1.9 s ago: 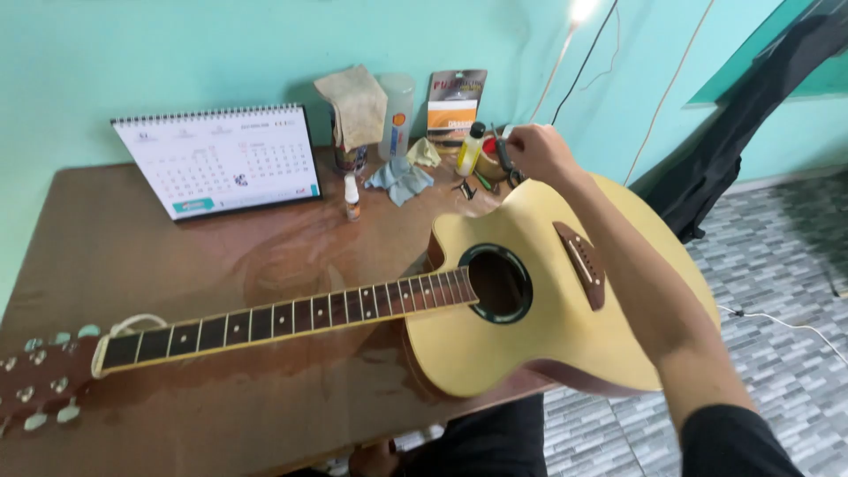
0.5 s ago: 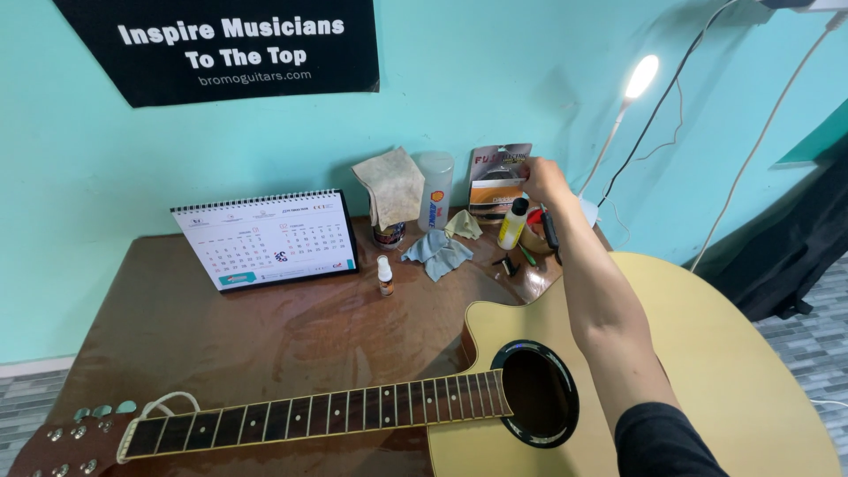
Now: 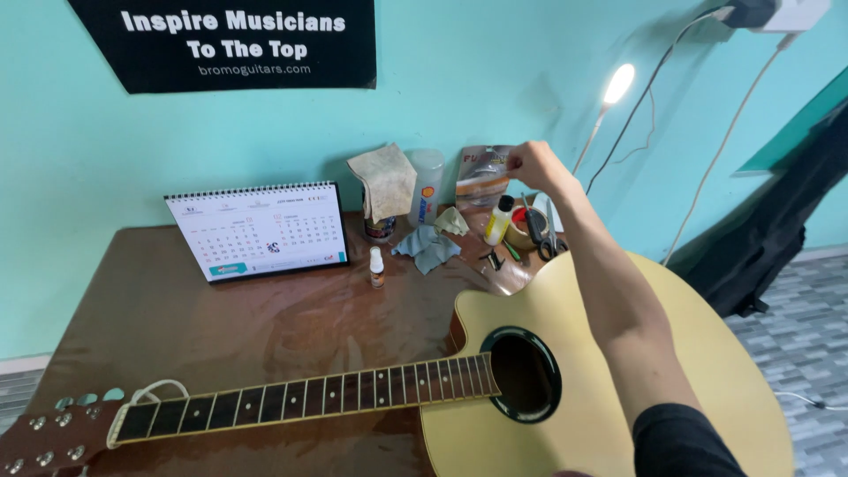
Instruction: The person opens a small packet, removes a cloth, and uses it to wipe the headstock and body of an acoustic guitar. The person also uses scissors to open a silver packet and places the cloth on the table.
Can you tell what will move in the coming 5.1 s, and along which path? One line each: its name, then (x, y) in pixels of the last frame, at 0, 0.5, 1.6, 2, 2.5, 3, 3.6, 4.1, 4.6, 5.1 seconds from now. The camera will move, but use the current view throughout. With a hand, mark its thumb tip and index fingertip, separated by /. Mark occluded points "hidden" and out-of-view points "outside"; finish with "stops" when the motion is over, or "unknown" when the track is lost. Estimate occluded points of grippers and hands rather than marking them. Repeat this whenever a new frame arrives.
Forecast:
white and orange paper packet: (481, 189) (534, 390) outside outside outside outside outside outside outside outside
right hand: (505, 175)/(510, 173) (571, 296)/(584, 291) outside outside outside outside outside outside outside outside

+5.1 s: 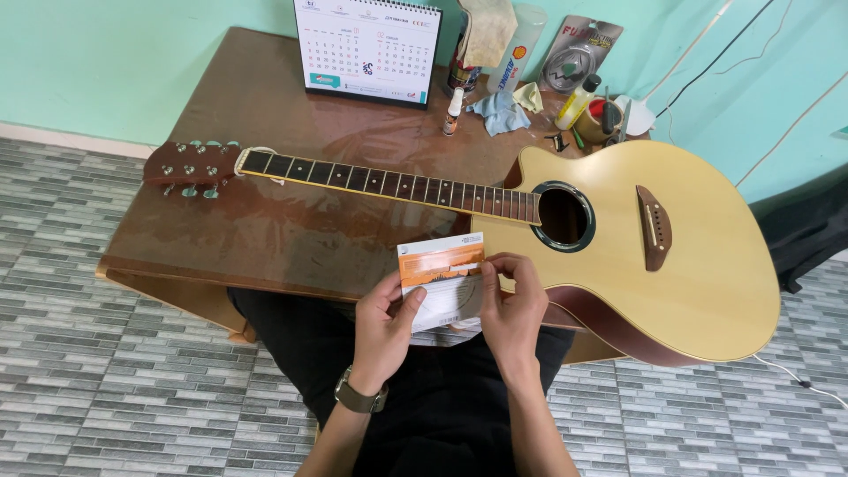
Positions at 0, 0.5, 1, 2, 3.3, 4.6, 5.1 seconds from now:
white and orange paper packet: (443, 281) (444, 284) (395, 271) (425, 308) (428, 292) (416, 284) (417, 308)
thin paper tear strip: (464, 268) (488, 265) (599, 254) hidden hidden hidden (473, 363)
left hand: (422, 287)/(421, 261) (425, 290)/(425, 263) (378, 279)/(373, 254) (416, 297)/(414, 270) (382, 277)/(407, 269) (404, 298)/(376, 280) (437, 348)/(409, 261)
right hand: (489, 262)/(491, 268) (527, 259)/(523, 265) (611, 263)/(611, 267) (450, 298)/(449, 277) (448, 301)/(471, 290) (450, 302)/(451, 312) (452, 306)/(448, 323)

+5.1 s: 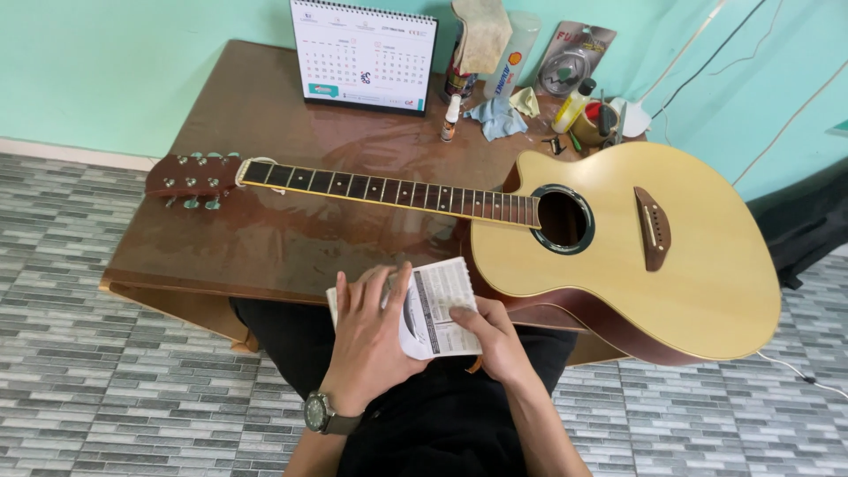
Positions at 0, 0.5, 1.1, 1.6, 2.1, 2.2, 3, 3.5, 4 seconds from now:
white and orange paper packet: (417, 313) (407, 301) (425, 286) (430, 287) (426, 280) (426, 278) (399, 289) (396, 290) (359, 306)
silver foil pouch: hidden hidden hidden hidden hidden hidden (433, 276) (454, 265) (451, 256)
thin paper tear strip: (474, 366) (491, 118) (468, 146) stops
left hand: (438, 352)/(408, 266) (459, 344)/(391, 266) (458, 330)/(409, 256) (453, 337)/(424, 251) (435, 314)/(429, 252) (437, 316)/(425, 252) (435, 331)/(390, 245) (436, 341)/(378, 249) (373, 296)/(330, 271)
right hand: (452, 310)/(449, 327) (503, 120)/(495, 126) (511, 106)/(509, 108) (475, 285)/(474, 274) (421, 309)/(424, 291) (421, 308)/(418, 295) (458, 269)/(461, 260) (481, 250)/(477, 251) (480, 257)/(476, 262)

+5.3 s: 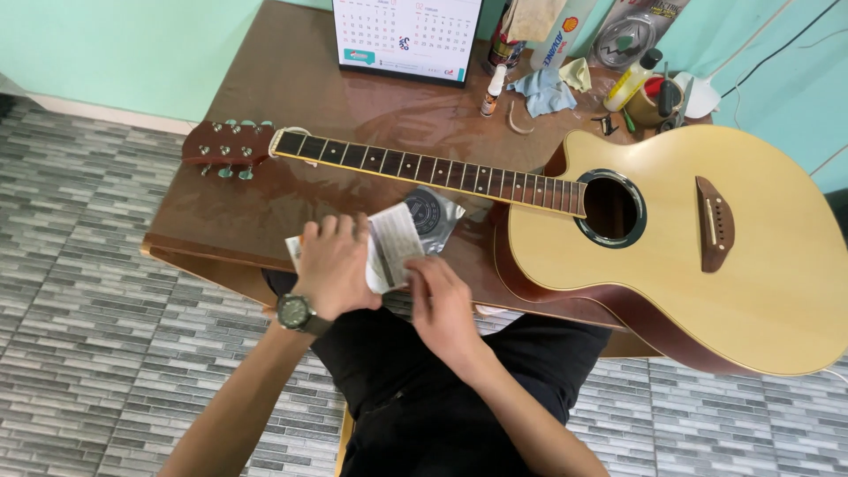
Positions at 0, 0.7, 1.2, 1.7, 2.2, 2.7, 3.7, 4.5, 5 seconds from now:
white and orange paper packet: (378, 249) (385, 252) (388, 252) (387, 251) (397, 246) (408, 245) (447, 250) (409, 110) (403, 102)
small black card piece: hidden hidden (414, 262) (425, 251) (394, 259) (397, 260) hidden hidden hidden
left hand: (378, 304)/(360, 218) (380, 291)/(381, 217) (383, 292)/(378, 221) (383, 293)/(377, 219) (399, 297)/(382, 220) (419, 290)/(370, 216) (374, 292)/(367, 233) (393, 307)/(391, 305) (393, 305)/(391, 303)
right hand: (413, 275)/(402, 268) (419, 241)/(401, 231) (418, 279)/(416, 273) (431, 260)/(430, 247) (396, 256)/(393, 248) (430, 271)/(441, 251) (489, 234)/(485, 218) (444, 87)/(442, 77) (423, 108)/(418, 107)

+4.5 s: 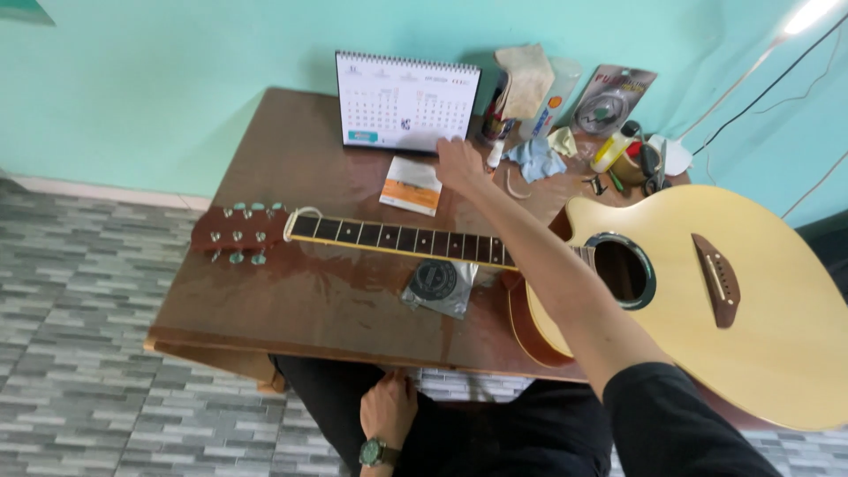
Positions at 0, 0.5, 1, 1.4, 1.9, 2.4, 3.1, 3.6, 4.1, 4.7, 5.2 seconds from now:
silver foil pouch: (440, 285) (440, 285) (437, 290) (452, 373) (489, 365) (495, 375) (505, 349) (501, 348) (499, 369) (492, 360) (479, 353)
left hand: (408, 384)/(405, 381) (407, 381)/(404, 379) (414, 406)/(423, 402) (441, 410)/(408, 339) (450, 338)/(457, 347) (465, 341)/(463, 351) (478, 386)/(469, 381) (489, 322)/(487, 321) (482, 342)/(485, 333) (477, 337)/(475, 337) (465, 347)/(465, 340)
right hand: (444, 164)/(441, 154) (428, 185)/(422, 183) (404, 357)/(426, 305) (481, 373)/(475, 357) (516, 372)/(513, 363) (493, 343)/(501, 309) (529, 306)/(527, 309) (516, 317)/(513, 301) (492, 330)/(494, 303) (485, 330)/(484, 327) (484, 330)/(483, 329)

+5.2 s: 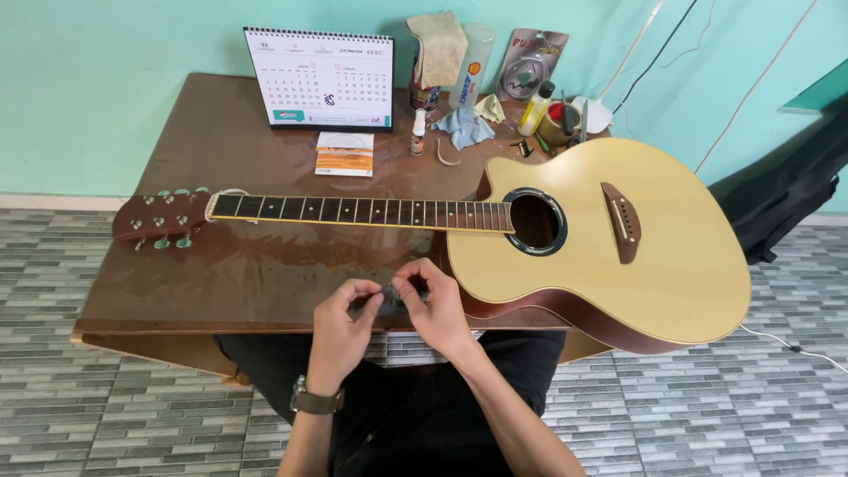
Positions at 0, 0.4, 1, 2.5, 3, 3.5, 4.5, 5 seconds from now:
silver foil pouch: (387, 298) (382, 302) (365, 294) (413, 304) (430, 265) (407, 243) (387, 302) (362, 290)
black-handled scissors: (583, 127) (583, 127) (583, 127) (590, 127) (592, 128) (643, 96) (431, 237) (455, 285)
left hand: (380, 297)/(380, 291) (379, 292)/(381, 291) (365, 278)/(367, 274) (410, 328)/(410, 318) (436, 289)/(432, 280) (410, 258)/(412, 242) (363, 345)/(366, 302) (349, 309)/(354, 292)
right hand: (397, 279)/(395, 278) (386, 291)/(387, 292) (384, 278)/(378, 282) (573, 144)/(588, 144) (583, 148)/(589, 144) (671, 111)/(668, 108) (396, 283)/(412, 246) (432, 314)/(443, 293)

